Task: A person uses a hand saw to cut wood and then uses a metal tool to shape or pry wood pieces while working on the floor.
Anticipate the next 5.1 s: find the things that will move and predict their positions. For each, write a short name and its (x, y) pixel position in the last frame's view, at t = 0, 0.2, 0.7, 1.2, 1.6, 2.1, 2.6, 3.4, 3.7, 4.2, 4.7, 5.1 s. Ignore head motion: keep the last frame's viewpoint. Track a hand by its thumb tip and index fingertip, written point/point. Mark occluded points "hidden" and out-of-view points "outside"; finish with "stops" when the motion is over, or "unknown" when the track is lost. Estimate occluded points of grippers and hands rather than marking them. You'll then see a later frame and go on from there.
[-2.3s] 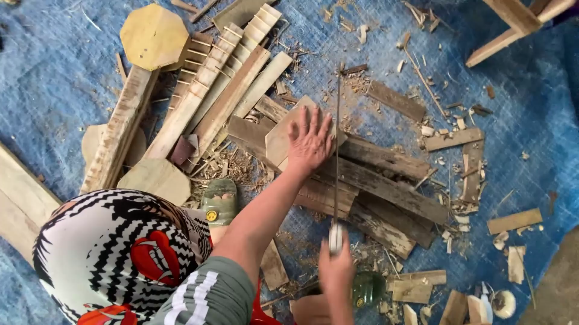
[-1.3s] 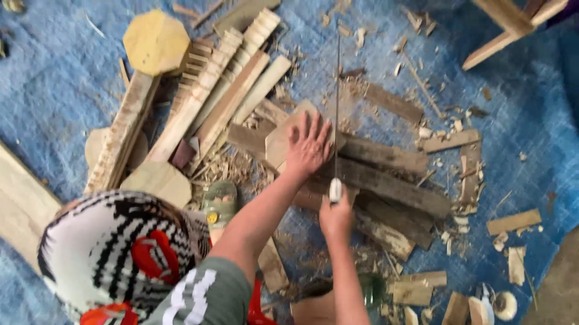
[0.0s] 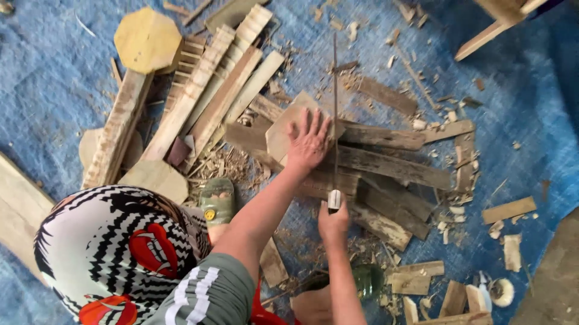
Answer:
hand saw with white and black handle: (336, 137) (340, 142) (340, 149) (336, 129) (336, 131) (339, 161) (339, 183) (335, 128) (336, 183) (339, 188) (335, 178) (335, 129)
pale octagonal wooden board: (302, 132) (297, 132) (305, 136) (306, 121) (301, 122) (301, 121) (300, 122) (299, 123) (298, 123) (301, 119) (300, 123) (299, 125)
left hand: (328, 138)/(328, 119) (325, 139)/(325, 120) (294, 129)/(276, 115) (285, 113)/(277, 107) (327, 122)/(322, 105) (327, 126)/(322, 104) (328, 126)/(321, 102) (325, 127)/(319, 105) (325, 126)/(319, 104) (328, 124)/(321, 102) (327, 128)/(318, 106) (325, 130)/(323, 112)
right hand: (325, 198)/(342, 192) (326, 205)/(330, 214) (329, 211)/(342, 204) (334, 189)/(350, 178) (329, 192)/(346, 182) (328, 234)/(340, 222) (324, 263)/(342, 251) (324, 192)/(340, 181) (324, 267)/(342, 254) (324, 269)/(342, 257) (322, 260)/(340, 248) (324, 190)/(344, 185)

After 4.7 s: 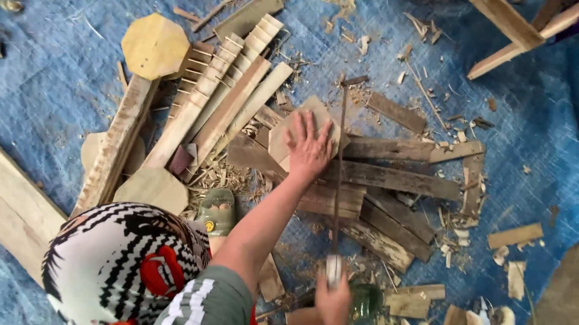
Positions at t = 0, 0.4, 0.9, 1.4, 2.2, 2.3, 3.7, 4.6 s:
hand saw with white and black handle: (338, 191) (342, 144) (344, 137) (353, 161) (348, 157) (347, 158) (348, 209) (353, 139)
left hand: (333, 141)/(326, 118) (332, 144)/(330, 125) (334, 148)/(328, 123) (338, 149)/(332, 125) (338, 147)/(335, 128) (340, 148)/(334, 125) (342, 147)/(336, 122) (341, 144)/(339, 129)
right hand: (321, 276)/(341, 264) (328, 205)/(348, 201) (328, 206)/(344, 195) (333, 229)/(334, 232) (328, 228)/(342, 221) (328, 227)/(346, 217) (331, 291)/(347, 280) (329, 204)/(345, 206)

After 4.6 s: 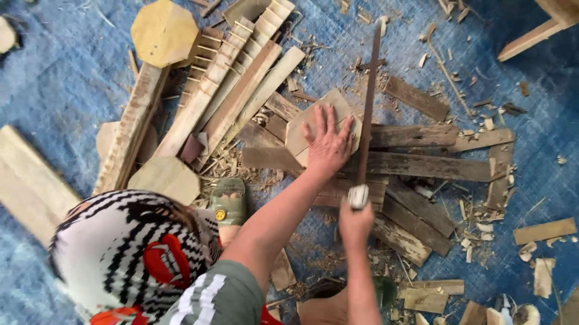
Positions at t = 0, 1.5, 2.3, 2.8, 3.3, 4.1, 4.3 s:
hand saw with white and black handle: (365, 131) (366, 127) (362, 148) (365, 133) (364, 131) (368, 140) (369, 137)
right hand: (340, 198)/(357, 199) (343, 190)/(362, 188) (342, 219)/(352, 219) (340, 202)/(354, 202) (343, 197)/(352, 197) (338, 200)/(351, 202) (338, 196)/(343, 200)

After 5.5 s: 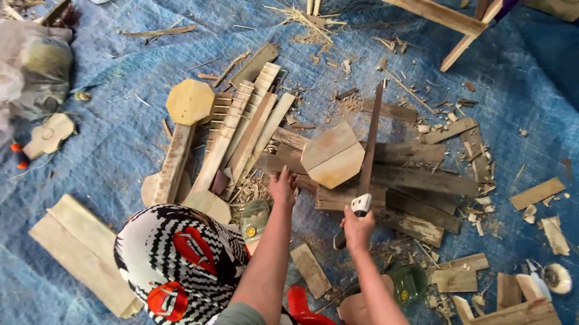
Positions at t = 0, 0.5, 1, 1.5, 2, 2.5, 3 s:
hand saw with white and black handle: (369, 161) (362, 156) (369, 163) (507, 207) (463, 221) stops
pale octagonal wooden board: (333, 155) (326, 158) (329, 163) (317, 141) (289, 122) (284, 115) (273, 127)
long dark narrow plank: (375, 175) (375, 175) (375, 175) (375, 175) (375, 175) (375, 175) (363, 178)
weathered brown plank with rough edge: (380, 153) (380, 153) (380, 153) (380, 153) (380, 153) (380, 153) (348, 142)
wide brown plank: (339, 198) (339, 198) (339, 198) (339, 198) (339, 198) (327, 187) (328, 186)
left hand: (286, 164)/(281, 169) (307, 174)/(304, 180) (311, 176)/(308, 177) (301, 157)/(302, 162) (281, 145)/(289, 150) (278, 141)/(281, 146) (271, 155)/(270, 159)
right hand: (348, 208)/(352, 210) (348, 208)/(356, 206) (350, 214)/(355, 214) (448, 244)/(477, 245) (400, 227)/(429, 223) (333, 198)/(354, 185) (374, 160)/(381, 140)

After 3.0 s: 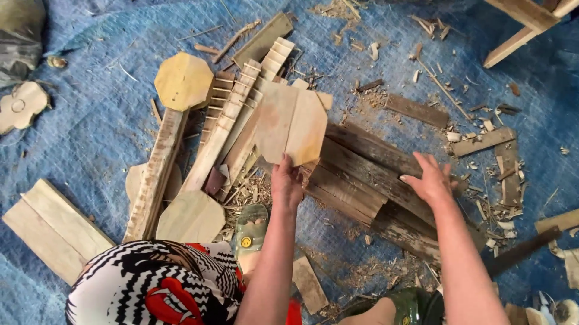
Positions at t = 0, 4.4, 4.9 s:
pale octagonal wooden board: (291, 125) (424, 162) (545, 303)
long dark narrow plank: (380, 181) (345, 196) (345, 196)
weathered brown plank with rough edge: (375, 150) (366, 168) (366, 168)
left hand: (285, 154)/(283, 156) (393, 213)/(404, 231) (465, 308)/(452, 321)

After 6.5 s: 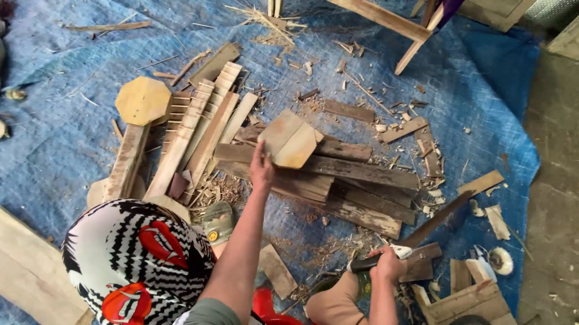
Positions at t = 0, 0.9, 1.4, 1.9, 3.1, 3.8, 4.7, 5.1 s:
hand saw with white and black handle: (423, 231) (309, 169) (308, 177) (312, 186) (308, 171) (297, 134) (314, 191) (305, 173)
pale octagonal wooden board: (289, 140) (271, 143) (270, 145) (272, 148) (268, 144) (267, 145) (269, 146) (268, 150)
left hand: (270, 155)/(262, 140) (293, 140)/(287, 123) (294, 142)/(286, 123) (293, 142)/(286, 125) (292, 145)/(283, 127) (290, 145)/(281, 127) (291, 146)/(283, 130) (290, 147)/(285, 133)
right hand: (387, 247)/(397, 249) (305, 229)/(318, 219) (306, 234)/(316, 225) (310, 243)/(321, 235) (312, 229)/(321, 223) (301, 189)/(309, 186) (313, 251)/(326, 244) (298, 227)/(320, 224)

